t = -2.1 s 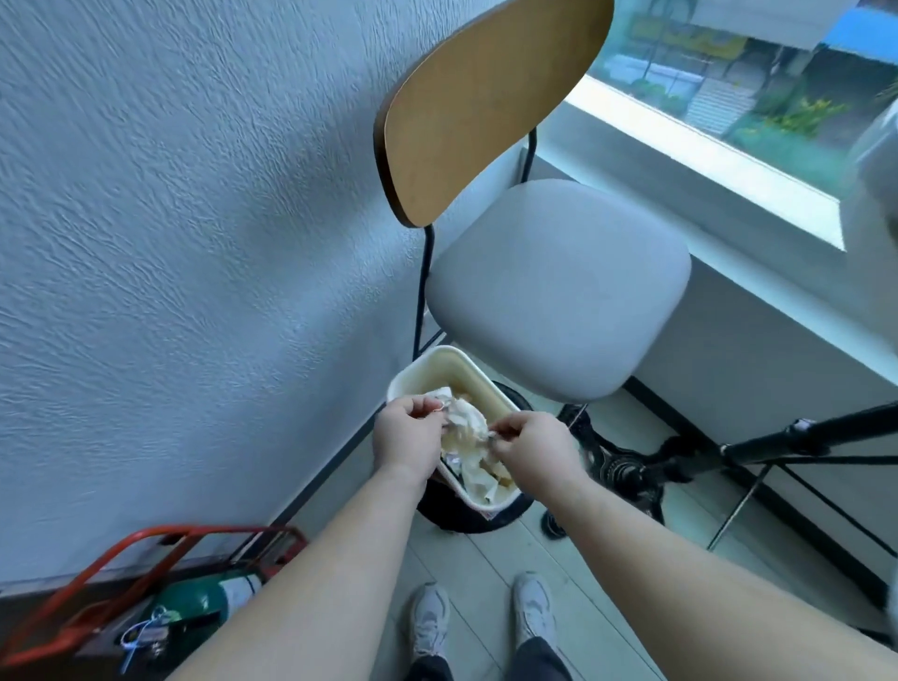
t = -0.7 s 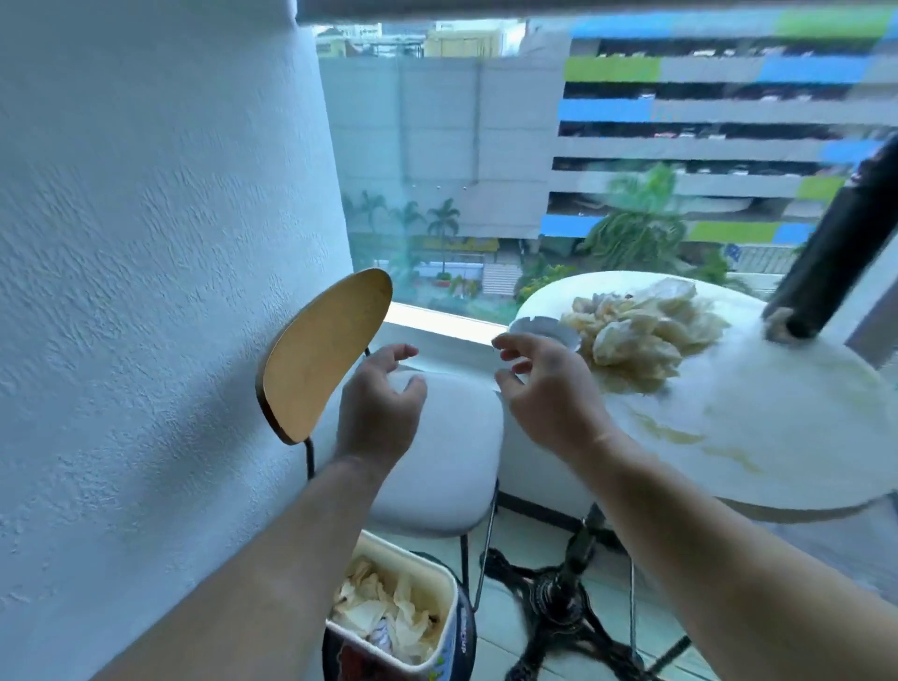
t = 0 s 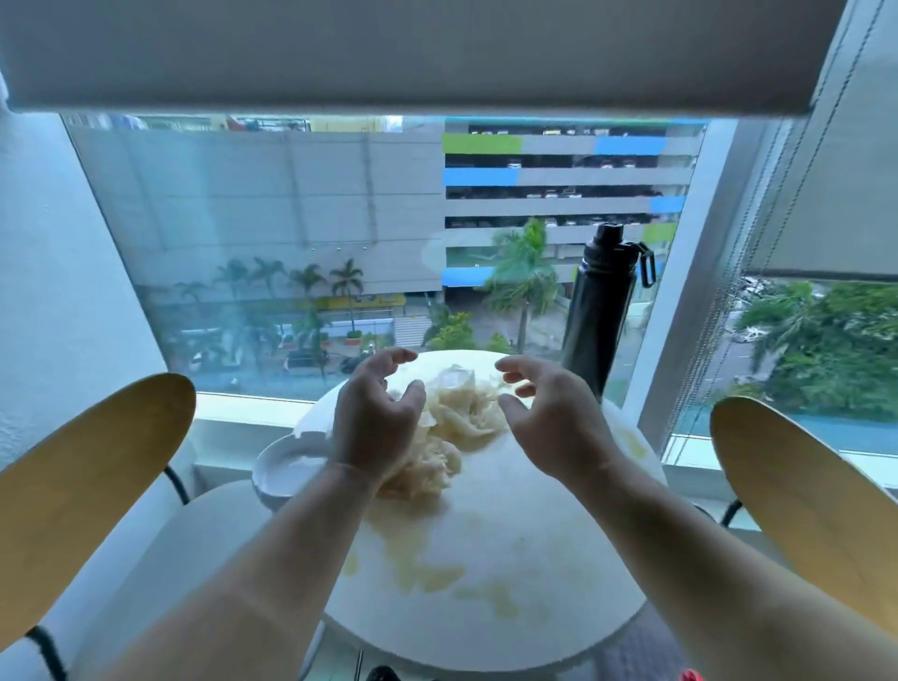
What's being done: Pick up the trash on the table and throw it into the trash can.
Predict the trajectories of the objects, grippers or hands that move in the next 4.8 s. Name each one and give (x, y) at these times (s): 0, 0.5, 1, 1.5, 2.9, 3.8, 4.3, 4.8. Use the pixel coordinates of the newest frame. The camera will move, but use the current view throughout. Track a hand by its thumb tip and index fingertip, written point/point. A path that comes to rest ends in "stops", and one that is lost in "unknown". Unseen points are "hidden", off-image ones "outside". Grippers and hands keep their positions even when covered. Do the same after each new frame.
small crumpled paper ball: (547, 407) (562, 395) (510, 396) (466, 396) stops
crumpled tissue with red scrap: (460, 397) (478, 398) (457, 356) (446, 367) (444, 387) (238, 356) outside outside
small stained tissue scrap: hidden hidden (487, 406) (505, 402) (542, 400) (349, 378) (40, 600) outside
left hand: (417, 387)/(418, 362) (461, 394)/(465, 362) (434, 347)/(455, 345) (431, 350)/(444, 355) (431, 370)/(437, 376) (207, 361)/(205, 376) outside outside
right hand: (507, 395)/(499, 363) (573, 386)/(555, 362) (510, 395)/(496, 362) (524, 391)/(508, 392) (568, 406)/(545, 402) (367, 383)/(364, 373) (66, 603)/(59, 599) outside

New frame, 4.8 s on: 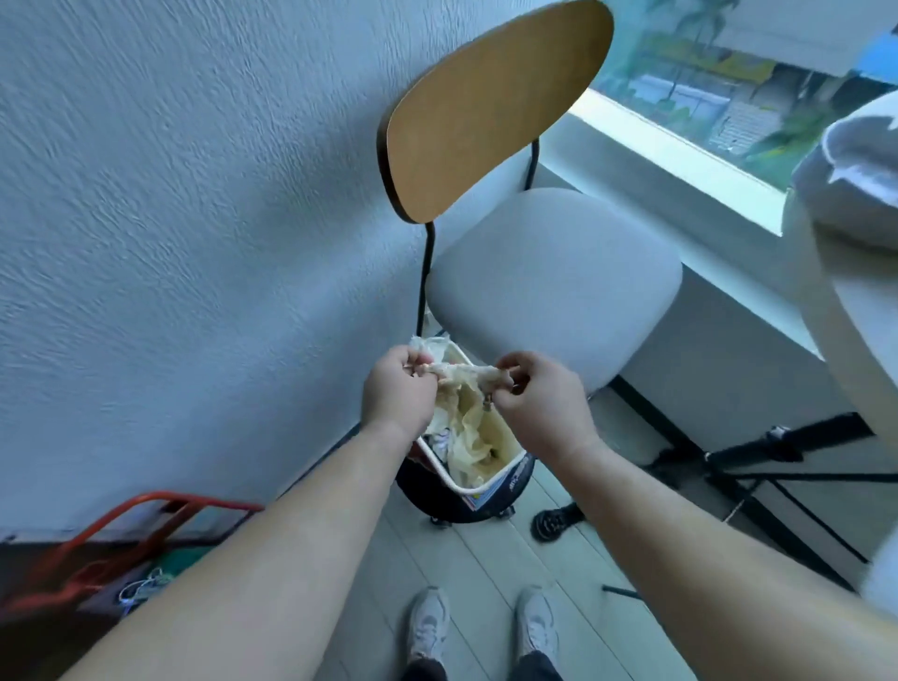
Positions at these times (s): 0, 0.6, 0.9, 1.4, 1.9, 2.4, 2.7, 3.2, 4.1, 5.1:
crumpled tissue with red scrap: (435, 364) (435, 399) stops
small stained tissue scrap: (490, 381) (472, 437) (472, 437) (472, 437) hidden hidden hidden hidden hidden hidden
left hand: (434, 377)/(437, 362) (441, 415)/(445, 409) (431, 401)/(434, 397) (409, 280)/(415, 271) (633, 151)/(654, 132) outside outside outside outside outside
right hand: (504, 384)/(493, 369) (499, 437)/(487, 429) (495, 411)/(482, 403) (530, 286)/(515, 268) outside outside outside outside outside outside

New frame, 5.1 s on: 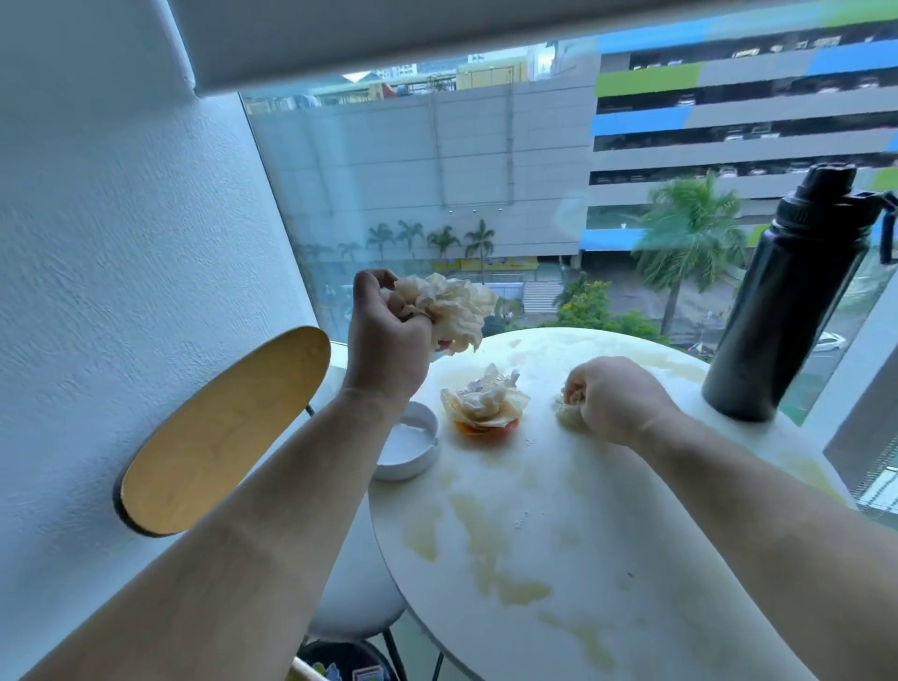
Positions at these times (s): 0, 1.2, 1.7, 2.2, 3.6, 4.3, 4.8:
large stained tissue wad: (446, 309) (190, 607) outside outside stops
crumpled tissue piece: (568, 409) (205, 607) outside outside stops
stained white napkin: (484, 399) (484, 399) (484, 399) (484, 399) (484, 399) (484, 399) (514, 394)
left hand: (409, 324)/(404, 283) (156, 640)/(147, 617) outside outside (230, 427)/(238, 416) (479, 379)/(489, 360) (489, 367)/(500, 369)
right hand: (576, 407)/(570, 403) (225, 598)/(224, 586) outside outside (352, 430)/(352, 408) (596, 396)/(578, 377) (598, 398)/(583, 380)

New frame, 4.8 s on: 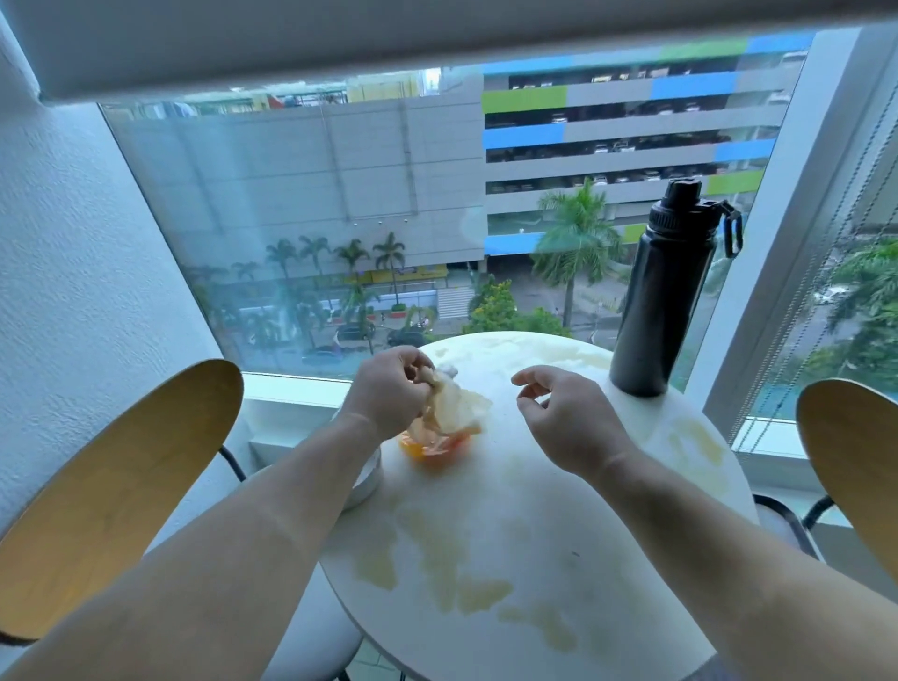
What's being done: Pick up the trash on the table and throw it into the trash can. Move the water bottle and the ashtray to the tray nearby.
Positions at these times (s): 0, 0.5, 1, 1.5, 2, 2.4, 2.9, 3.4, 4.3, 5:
orange plastic wrapper: (432, 447) (418, 433) (446, 378) (217, 430) outside outside outside outside hidden hidden
stained white napkin: (450, 403) (400, 383) (377, 363) (67, 517) outside outside outside outside outside hidden
left hand: (423, 380)/(433, 380) (369, 380)/(376, 370) (357, 377)/(347, 361) (37, 551)/(3, 542) outside outside outside outside (103, 524)/(127, 488) (515, 397)/(505, 373)
right hand: (528, 395)/(512, 381) (427, 445)/(418, 429) (462, 379)/(447, 382) (238, 427)/(219, 431) outside outside outside outside (231, 485)/(219, 461) (641, 404)/(636, 378)

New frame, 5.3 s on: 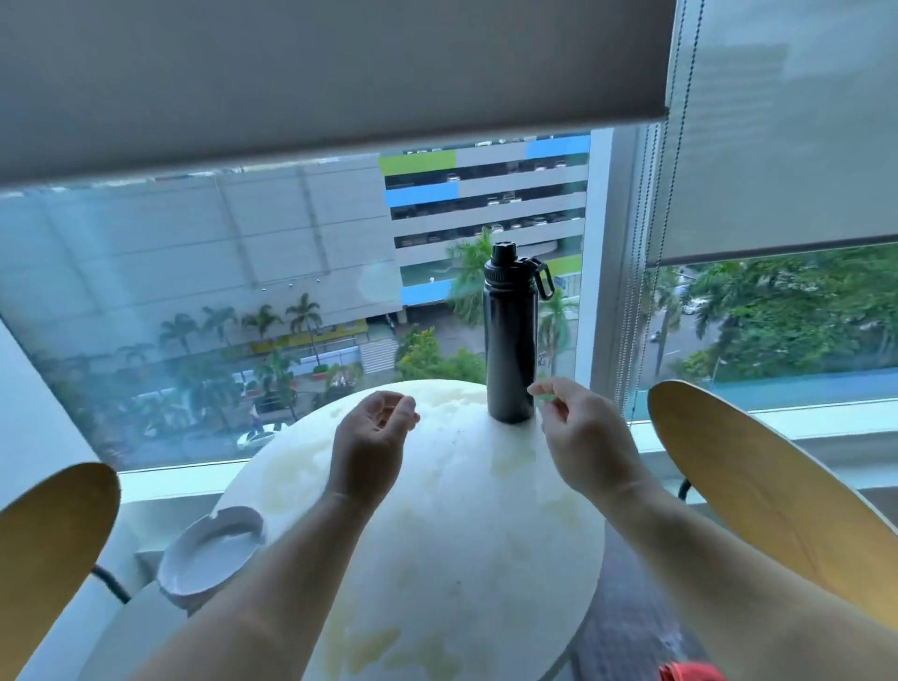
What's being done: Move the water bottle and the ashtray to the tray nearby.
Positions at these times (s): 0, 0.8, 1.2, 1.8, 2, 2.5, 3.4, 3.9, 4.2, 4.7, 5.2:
black water bottle: (509, 334) (519, 324) (652, 347) (653, 468) (652, 505) (669, 524) (652, 471) (653, 472) (655, 469) (661, 459) (661, 459)
left hand: (408, 402)/(414, 410) (550, 313)/(522, 304) (674, 323)/(648, 316) (607, 395)/(592, 400) (591, 403)/(571, 413) (579, 415)/(567, 420) (578, 411)/(555, 413) (577, 411)/(556, 412) (580, 399)/(568, 410) (496, 367)/(477, 351) (268, 461)/(242, 431)
right hand: (551, 402)/(532, 392) (651, 376)/(641, 375) (676, 398)/(661, 375) (643, 513)/(650, 472) (642, 544)/(653, 502) (652, 556)/(668, 524) (637, 496)/(664, 485) (637, 497)/(660, 494) (646, 498)/(653, 514) (584, 360)/(574, 385) (395, 401)/(400, 401)

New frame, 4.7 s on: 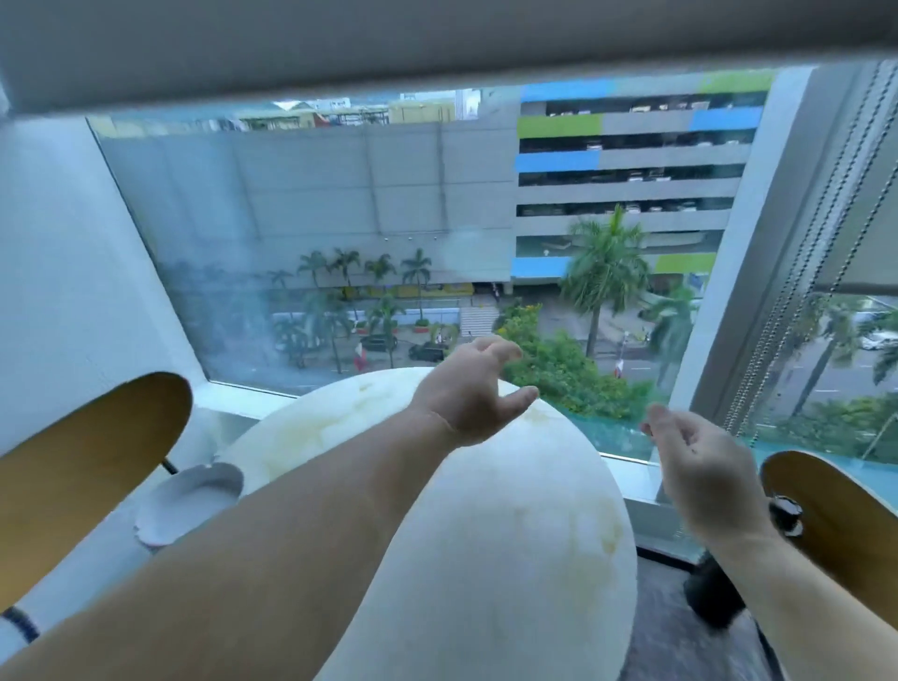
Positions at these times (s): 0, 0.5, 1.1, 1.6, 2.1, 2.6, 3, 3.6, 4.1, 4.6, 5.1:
white round ashtray: (189, 506) (189, 506) (198, 506) (180, 489) (444, 531) (790, 672) outside outside (668, 656) (655, 593) (657, 591)
left hand: (534, 386)/(518, 358) (236, 434)/(230, 392) (141, 493)/(148, 512) (120, 494)/(129, 486) (372, 495)/(377, 504) (788, 679)/(752, 633) outside outside outside/(610, 661) stops
right hand: (658, 407)/(639, 433) (388, 402)/(400, 401) (279, 443)/(294, 434) (290, 470)/(293, 456) (492, 530)/(492, 493) outside/(846, 646) outside outside outside (662, 626)/(664, 632) (665, 643)/(672, 613)

